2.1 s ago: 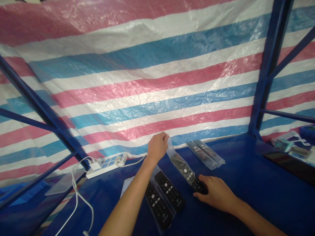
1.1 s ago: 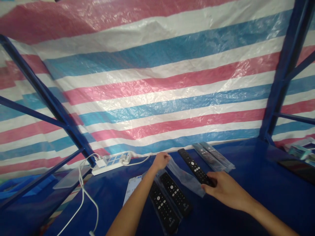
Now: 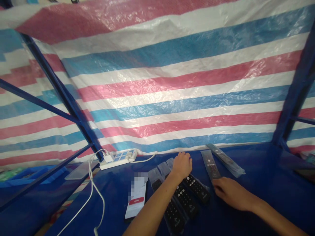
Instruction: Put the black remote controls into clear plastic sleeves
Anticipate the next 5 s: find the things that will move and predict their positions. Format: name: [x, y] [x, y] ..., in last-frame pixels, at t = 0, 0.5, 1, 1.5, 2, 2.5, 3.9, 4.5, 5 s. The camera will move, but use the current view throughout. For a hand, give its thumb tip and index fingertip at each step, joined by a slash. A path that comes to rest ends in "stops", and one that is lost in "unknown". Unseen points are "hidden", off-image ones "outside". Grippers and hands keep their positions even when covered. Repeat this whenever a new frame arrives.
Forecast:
black remote control: [212, 168] [209, 181] [211, 183] [212, 179] [208, 172] [209, 170] [228, 160] [206, 167] [202, 169]
clear plastic sleeve: [211, 167] [211, 183] [212, 184] [212, 178] [207, 168] [208, 165] [201, 151] [197, 171] [201, 177]
left hand: [190, 158]/[190, 158] [191, 158]/[191, 161] [191, 158]/[190, 159] [191, 150]/[192, 151] [191, 141]/[191, 144] [194, 136]/[195, 140] [180, 130]/[180, 135] [182, 155]/[184, 158] [182, 155]/[184, 160]
right hand: [217, 187]/[217, 196] [216, 185]/[230, 199] [219, 181]/[232, 195] [222, 178]/[234, 193] [221, 181]/[224, 180] [218, 193]/[222, 186] [227, 176]/[233, 181] [216, 183]/[222, 185] [215, 180]/[218, 182]

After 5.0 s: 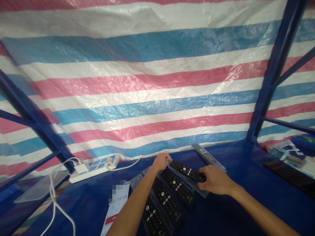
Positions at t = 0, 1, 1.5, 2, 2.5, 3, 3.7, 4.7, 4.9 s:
black remote control: [188, 172] [194, 178] stops
black remote control: [209, 157] [207, 159] [206, 168] [206, 169] [209, 174] [209, 174] [211, 173] [213, 167] [214, 167]
clear plastic sleeve: [209, 158] [206, 158] [205, 167] [205, 169] [210, 177] [210, 176] [211, 173] [210, 156] [211, 152]
left hand: [168, 158]/[171, 162] [181, 156]/[182, 157] [192, 159]/[191, 157] [191, 154]/[189, 155] [193, 153]/[190, 152] [193, 153]/[190, 152] unknown
right hand: [200, 182]/[204, 183] [212, 170]/[212, 175] [216, 185]/[217, 192] [213, 185]/[220, 195] [216, 176]/[222, 188] [217, 176]/[222, 188] [217, 175]/[223, 187] [214, 186]/[218, 182] [212, 183]/[216, 182]

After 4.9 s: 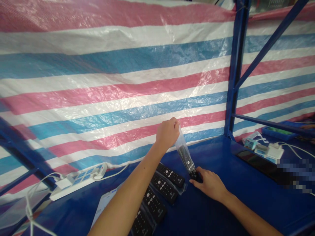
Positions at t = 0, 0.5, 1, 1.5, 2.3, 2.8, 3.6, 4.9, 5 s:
black remote control: [190, 164] [200, 151] [181, 160] [180, 170] [181, 168] [179, 168] [192, 159] [200, 173] [199, 171]
clear plastic sleeve: [185, 151] [168, 125] [177, 165] [174, 168] [171, 167] [171, 167] [176, 163] [171, 160] [170, 159]
left hand: [177, 123]/[177, 126] [150, 108]/[151, 112] [162, 148]/[164, 151] [171, 161]/[171, 163] [217, 219]/[208, 217] [212, 216]/[206, 215] [191, 175]/[189, 176] [172, 164]/[175, 168] [173, 166]/[176, 169]
right hand: [192, 178]/[196, 177] [200, 164]/[207, 170] [188, 171]/[192, 173] [188, 168]/[192, 170] [186, 173]/[190, 173] [186, 175]/[191, 176] [197, 166]/[205, 173] [211, 180]/[218, 182] [212, 180]/[218, 182]

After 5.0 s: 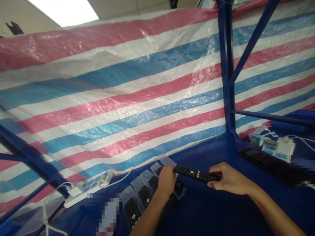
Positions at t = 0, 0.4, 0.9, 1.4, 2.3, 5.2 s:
black remote control: [196, 174] [199, 179] [196, 180] [196, 179] [188, 175] [182, 160]
clear plastic sleeve: [169, 163] [171, 165] [168, 165] [168, 164] [176, 168] [180, 158]
left hand: [172, 170]/[176, 172] [175, 171]/[177, 175] [177, 176]/[182, 175] [176, 172]/[181, 172] [189, 182]/[195, 185] unknown
right hand: [209, 183]/[216, 185] [212, 187]/[220, 188] [205, 187]/[214, 191] [203, 186]/[209, 188] [196, 184]/[202, 187] [177, 171]/[184, 167]

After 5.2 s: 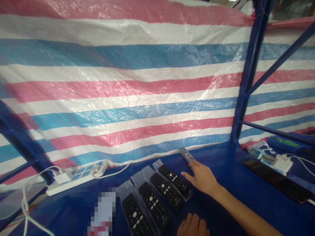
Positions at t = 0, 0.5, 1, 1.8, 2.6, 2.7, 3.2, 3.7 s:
black remote control: [174, 179] [173, 177] [190, 171] [207, 185] [195, 188] [195, 188] [187, 179] [183, 182]
clear plastic sleeve: [172, 179] [172, 179] [176, 175] [171, 166] [160, 166] [157, 169] [179, 170] [176, 172]
right hand: [184, 171]/[190, 168] [182, 186]/[185, 184] [197, 180]/[202, 182] [220, 196]/[226, 194] [204, 200]/[206, 196] [204, 200]/[205, 195] [194, 192]/[199, 194] [196, 197]/[200, 197]

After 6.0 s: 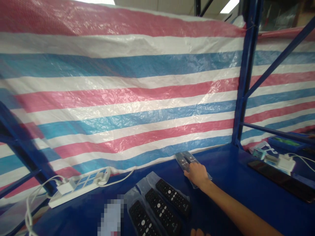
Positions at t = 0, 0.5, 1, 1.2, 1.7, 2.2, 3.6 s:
black remote control: [173, 196] [173, 196] [174, 187] [183, 182] [191, 183] [195, 185] [184, 196]
clear plastic sleeve: [168, 191] [168, 191] [168, 191] [167, 190] [174, 193] [170, 185] [168, 183]
right hand: [186, 169]/[190, 170] [178, 198]/[185, 193] [180, 195]/[185, 196] [189, 190]/[195, 192] [196, 191]/[201, 194] [202, 193]/[209, 195] [191, 210]/[194, 205]

